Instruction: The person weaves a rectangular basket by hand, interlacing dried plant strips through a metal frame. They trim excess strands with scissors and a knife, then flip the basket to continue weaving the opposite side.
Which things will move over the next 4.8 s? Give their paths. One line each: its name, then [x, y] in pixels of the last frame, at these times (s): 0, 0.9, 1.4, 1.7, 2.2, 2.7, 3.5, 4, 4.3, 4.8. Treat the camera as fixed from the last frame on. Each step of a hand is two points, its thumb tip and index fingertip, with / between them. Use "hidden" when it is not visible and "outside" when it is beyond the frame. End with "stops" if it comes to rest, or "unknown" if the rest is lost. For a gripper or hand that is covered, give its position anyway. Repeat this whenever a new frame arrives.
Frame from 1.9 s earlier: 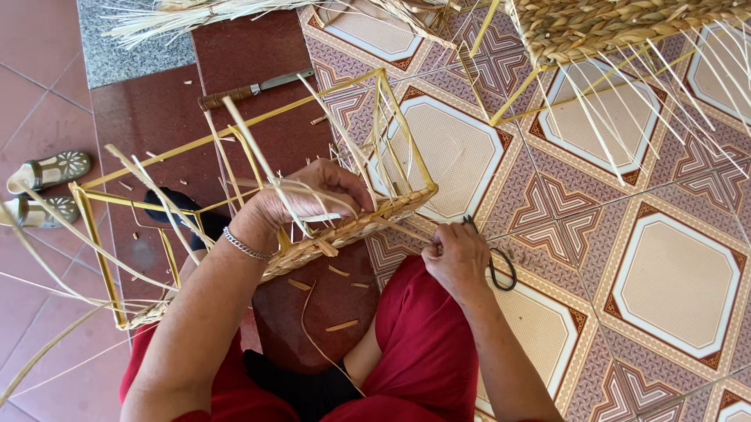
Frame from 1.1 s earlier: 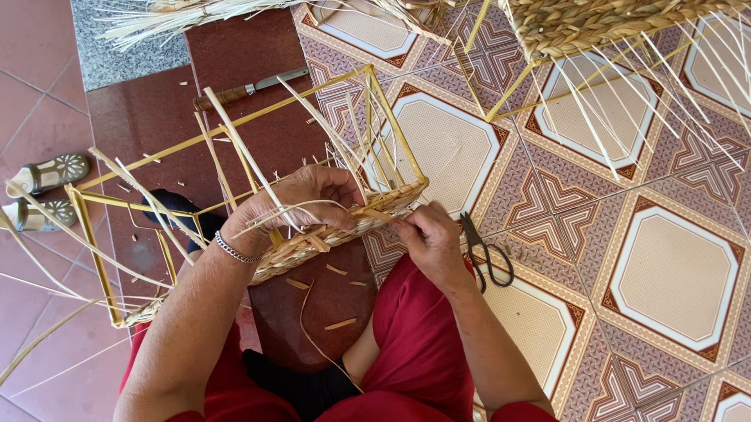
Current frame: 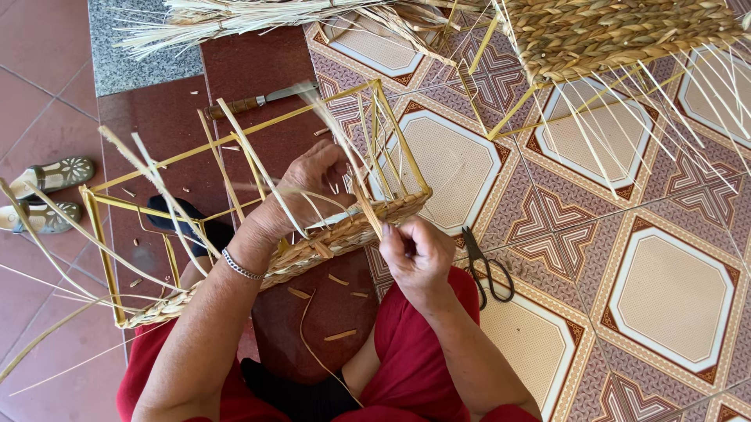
left hand: [348, 198]/[353, 167] [363, 202]/[365, 187] [357, 209]/[367, 188] [364, 199]/[371, 179] [369, 217]/[373, 189] [373, 210]/[377, 195] [373, 213]/[367, 200] [362, 219]/[376, 207] [370, 231]/[369, 216] [379, 202]/[383, 207]
right hand: [390, 223]/[401, 248] [375, 216]/[432, 182] [379, 216]/[432, 181] [379, 217]/[431, 181] [375, 215]/[433, 183] [379, 212]/[394, 209] [377, 216]/[387, 215] [414, 248]/[417, 250] [414, 246]/[418, 235] [387, 229]/[393, 232]

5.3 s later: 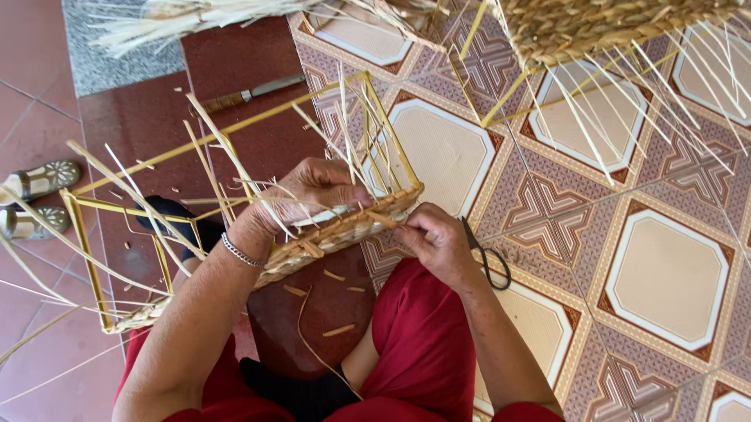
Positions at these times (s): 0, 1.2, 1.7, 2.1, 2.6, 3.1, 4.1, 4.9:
left hand: [366, 196]/[368, 198] [364, 194]/[369, 184] [363, 199]/[365, 189] [373, 206]/[376, 190] [371, 205]/[383, 189] [365, 209]/[372, 191] [369, 218]/[374, 206] [368, 202]/[374, 176]
right hand: [398, 233]/[405, 230] [388, 195]/[386, 195] [369, 218]/[424, 182] [371, 217]/[425, 185] [372, 214]/[385, 217] [410, 237]/[415, 242] [407, 247]/[401, 237] [381, 205]/[385, 220]

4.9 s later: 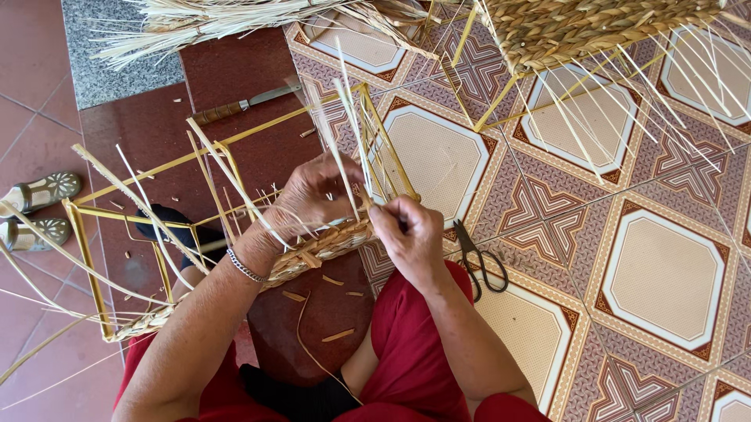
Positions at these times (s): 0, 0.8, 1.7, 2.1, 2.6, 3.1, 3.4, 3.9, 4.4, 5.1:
black metal scissors: [474, 257] [474, 257] [474, 257] [474, 257] [474, 257] [474, 257] [474, 257] [474, 257] [468, 272] [461, 240]
left hand: [364, 205]/[369, 179] [363, 206]/[372, 193] [371, 214]/[370, 203] [369, 212]/[370, 199] [366, 212]/[366, 193] [355, 217]/[373, 202] [366, 209]/[375, 200] [374, 204]/[379, 205] [347, 184]/[357, 155] [118, 340]/[95, 327]
right hand: [376, 208]/[381, 223] [365, 224]/[387, 221] [377, 215]/[394, 215] [374, 213]/[384, 209] [374, 216]/[382, 220] [404, 228]/[411, 236] [401, 249]/[411, 239] [390, 248]/[399, 251] [442, 239]/[439, 243] [463, 259]/[470, 252]

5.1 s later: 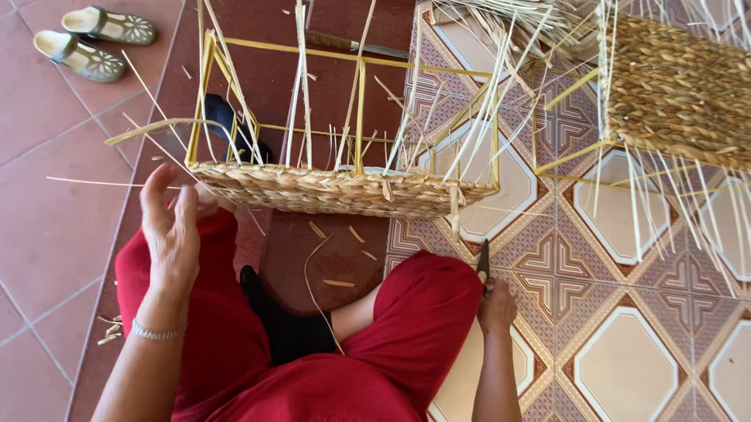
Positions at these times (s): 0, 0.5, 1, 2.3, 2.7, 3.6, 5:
partly woven basket with yellow metal frame: [334, 147] [324, 135] [314, 132] [287, 139] [287, 139] [294, 125] [298, 127]
black metal scissors: [483, 267] [509, 287] [502, 284] [389, 209] [390, 211] [481, 231] [456, 224]
left hand: [187, 190]/[170, 168] [163, 105]/[178, 110] [201, 149]/[189, 139] [337, 188]/[344, 193] [336, 188]/[343, 193] [379, 217]/[386, 212] [398, 211]/[411, 218]
right hand: [477, 285]/[486, 282] [499, 282]/[504, 277] [516, 309]/[478, 257] [371, 207]/[384, 221] [371, 216]/[387, 222] [466, 242]/[450, 225] [440, 239]/[436, 229]

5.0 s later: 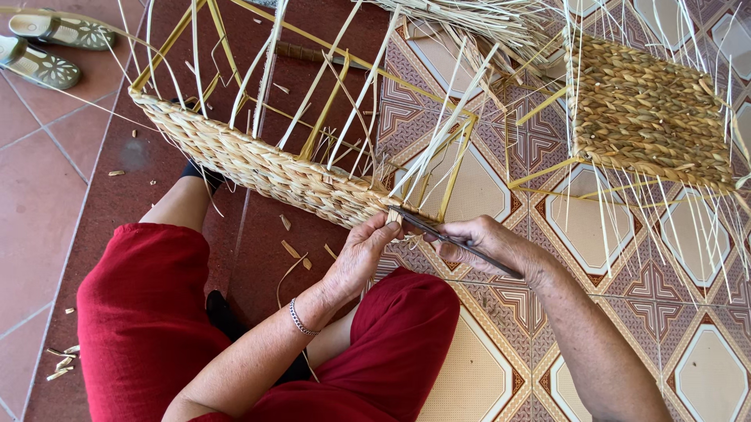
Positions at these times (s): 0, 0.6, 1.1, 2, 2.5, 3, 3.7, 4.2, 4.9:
partly woven basket with yellow metal frame: [293, 135] [306, 138] [306, 138] [326, 147] [332, 144] [263, 79] [277, 190] [323, 224] [362, 195]
black metal scissors: [452, 240] [507, 277] [480, 314] [483, 330] stops
left hand: [395, 226]/[406, 233] [356, 283]/[363, 275] [319, 294]/[318, 274] [190, 144]/[182, 132] [187, 125]/[196, 112] [176, 132]/[124, 86] [275, 355]/[233, 318] [326, 337]/[333, 326] [362, 206]/[387, 199]
right hand: [435, 254]/[428, 243] [502, 287]/[475, 264] [470, 314]/[490, 306] [444, 235]/[438, 227] [462, 219]/[445, 210] [440, 142]/[416, 137] [439, 170]/[417, 168] [409, 221]/[391, 218] [445, 238]/[497, 225]

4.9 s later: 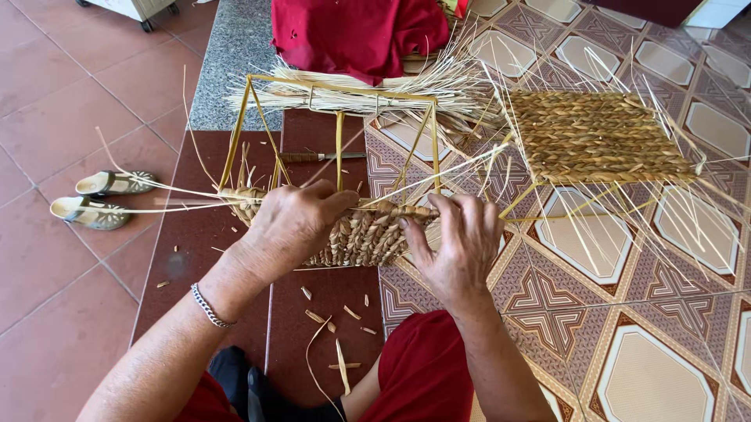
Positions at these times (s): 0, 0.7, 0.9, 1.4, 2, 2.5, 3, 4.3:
left hand: [337, 208]/[352, 197] [374, 230]/[385, 214] [382, 249]/[387, 235] [413, 280]/[433, 278] [385, 241]/[424, 165] [378, 230]/[408, 184] [374, 236]/[387, 221] [407, 220]/[416, 212]
right hand: [403, 218]/[434, 197] [405, 202]/[410, 200] [407, 205]/[410, 202] [408, 209]/[409, 199] [409, 221]/[408, 217] [439, 221]/[433, 214] [464, 212]/[457, 212] [404, 259]/[407, 248]

